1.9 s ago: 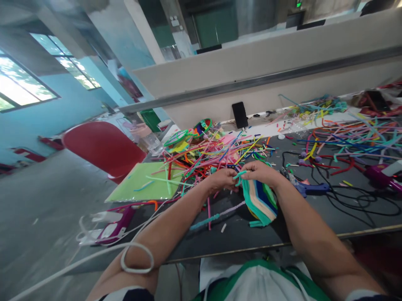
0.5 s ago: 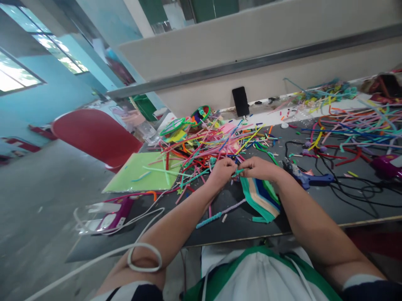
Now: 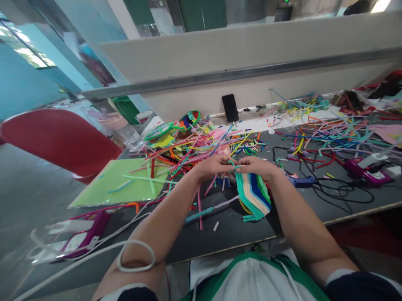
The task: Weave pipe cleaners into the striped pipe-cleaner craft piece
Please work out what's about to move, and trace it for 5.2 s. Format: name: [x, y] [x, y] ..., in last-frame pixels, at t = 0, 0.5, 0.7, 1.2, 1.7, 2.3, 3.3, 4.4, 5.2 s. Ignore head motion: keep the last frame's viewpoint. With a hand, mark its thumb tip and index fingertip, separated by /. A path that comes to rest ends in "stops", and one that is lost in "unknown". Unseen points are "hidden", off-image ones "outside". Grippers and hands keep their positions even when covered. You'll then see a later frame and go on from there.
striped pipe-cleaner craft piece: [253, 194] [247, 166] [238, 152] [239, 148] [238, 150] [237, 152] [236, 144] [235, 147] [231, 155]
left hand: [236, 168]/[237, 165] [230, 147]/[229, 148] [218, 138]/[216, 140] [217, 138]/[220, 139] [216, 137]/[220, 146] [220, 145]/[217, 152] [217, 141]/[221, 146] [220, 148]/[220, 148] unknown
right hand: [237, 170]/[238, 171] [262, 136]/[253, 145] [261, 135]/[249, 143] [249, 148]/[248, 145] [248, 149]/[247, 145] [245, 150]/[245, 146] [248, 149]/[247, 146] [247, 149]/[246, 147] [244, 151]/[242, 151]

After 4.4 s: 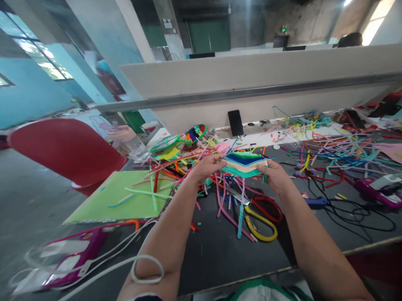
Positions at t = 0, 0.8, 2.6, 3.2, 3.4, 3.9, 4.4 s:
striped pipe-cleaner craft piece: [243, 164] [240, 172] [237, 149] [231, 152] [231, 151] [229, 151] [240, 163]
right hand: [257, 167]/[255, 164] [253, 168]/[251, 167] [240, 176]/[241, 176] [236, 182]/[239, 178] [237, 179]/[239, 176] [235, 184]/[238, 177] [276, 156]/[267, 153]

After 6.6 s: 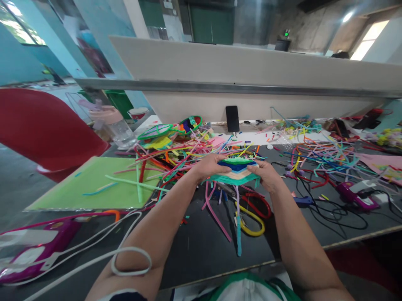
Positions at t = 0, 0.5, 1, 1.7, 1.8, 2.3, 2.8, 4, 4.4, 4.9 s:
striped pipe-cleaner craft piece: [236, 171] [248, 152] [241, 157] [241, 159] [241, 159] [240, 162] [241, 160] [247, 155] [253, 152] [247, 155]
left hand: [230, 172]/[235, 164] [216, 148]/[217, 145] [233, 160]/[232, 156] [227, 153]/[227, 151] [226, 152]/[227, 152] [223, 153]/[225, 151] [217, 148]/[225, 147] [227, 151]/[222, 148] [240, 159]/[233, 151] [247, 170]/[244, 172]
right hand: [247, 168]/[244, 165] [263, 155]/[260, 154] [256, 158]/[253, 157] [253, 160]/[251, 159] [253, 160]/[251, 159] [255, 160]/[251, 158] [255, 160]/[253, 156] [264, 156]/[261, 152] [273, 153]/[270, 148] [268, 154]/[263, 150]

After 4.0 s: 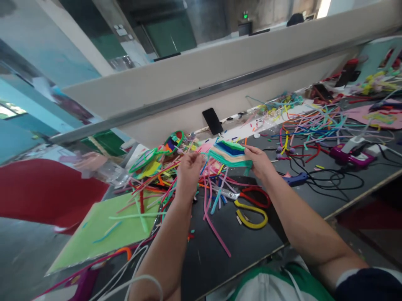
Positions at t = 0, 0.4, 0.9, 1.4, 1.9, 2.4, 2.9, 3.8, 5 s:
striped pipe-cleaner craft piece: [229, 154] [233, 149] [227, 155] [211, 148] stops
left hand: [207, 157]/[204, 156] [220, 162]/[213, 156] [231, 169]/[231, 172] [212, 159]/[214, 165] [212, 159]/[214, 167] [213, 159]/[215, 166] [216, 160]/[217, 168] [215, 161]/[215, 168] [213, 162]/[215, 171]
right hand: [244, 150]/[242, 146] [251, 145]/[248, 140] [245, 147]/[241, 144] [239, 151]/[235, 156] [238, 154]/[238, 154] [238, 155]/[239, 157] [237, 155]/[236, 159] [237, 153]/[236, 158] [239, 153]/[239, 153]

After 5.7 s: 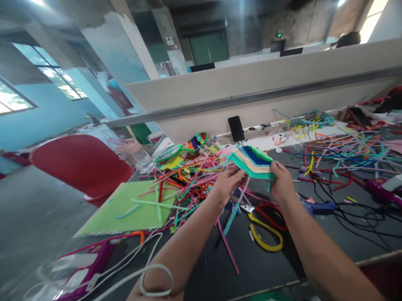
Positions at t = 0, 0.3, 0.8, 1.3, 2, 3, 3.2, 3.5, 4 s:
striped pipe-cleaner craft piece: [251, 162] [251, 165] [249, 164] [248, 168] [237, 158] [247, 166] [249, 167] [243, 161] [239, 158]
left hand: [246, 172]/[247, 171] [233, 163]/[233, 162] [229, 161]/[230, 163] [250, 180]/[247, 178] [239, 169]/[234, 170] [242, 179]/[244, 179] [242, 181]/[245, 179] [237, 173]/[237, 175] [239, 171]/[236, 166]
right hand: [270, 163]/[268, 160] [269, 163]/[268, 162] [268, 163]/[266, 162] [267, 164]/[265, 161] [265, 165]/[260, 169] [258, 184]/[249, 180] [261, 185]/[253, 183] [264, 173]/[259, 175] [261, 168]/[259, 170]

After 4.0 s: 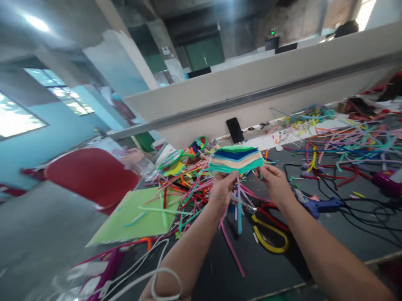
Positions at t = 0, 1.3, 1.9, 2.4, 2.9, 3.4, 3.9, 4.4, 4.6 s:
striped pipe-cleaner craft piece: [236, 160] [245, 202] [250, 212] [246, 212] [245, 218] [244, 215] [245, 215] stops
left hand: [238, 173]/[234, 168] [236, 179]/[232, 184] [241, 187]/[243, 184] [240, 186]/[243, 185] [240, 182]/[238, 183] [238, 177]/[237, 181] [240, 185]/[236, 192] stops
right hand: [259, 168]/[257, 171] [257, 176]/[251, 166] [247, 185]/[246, 182] [245, 184]/[248, 185] [241, 189]/[243, 191] [243, 186]/[245, 187] stops

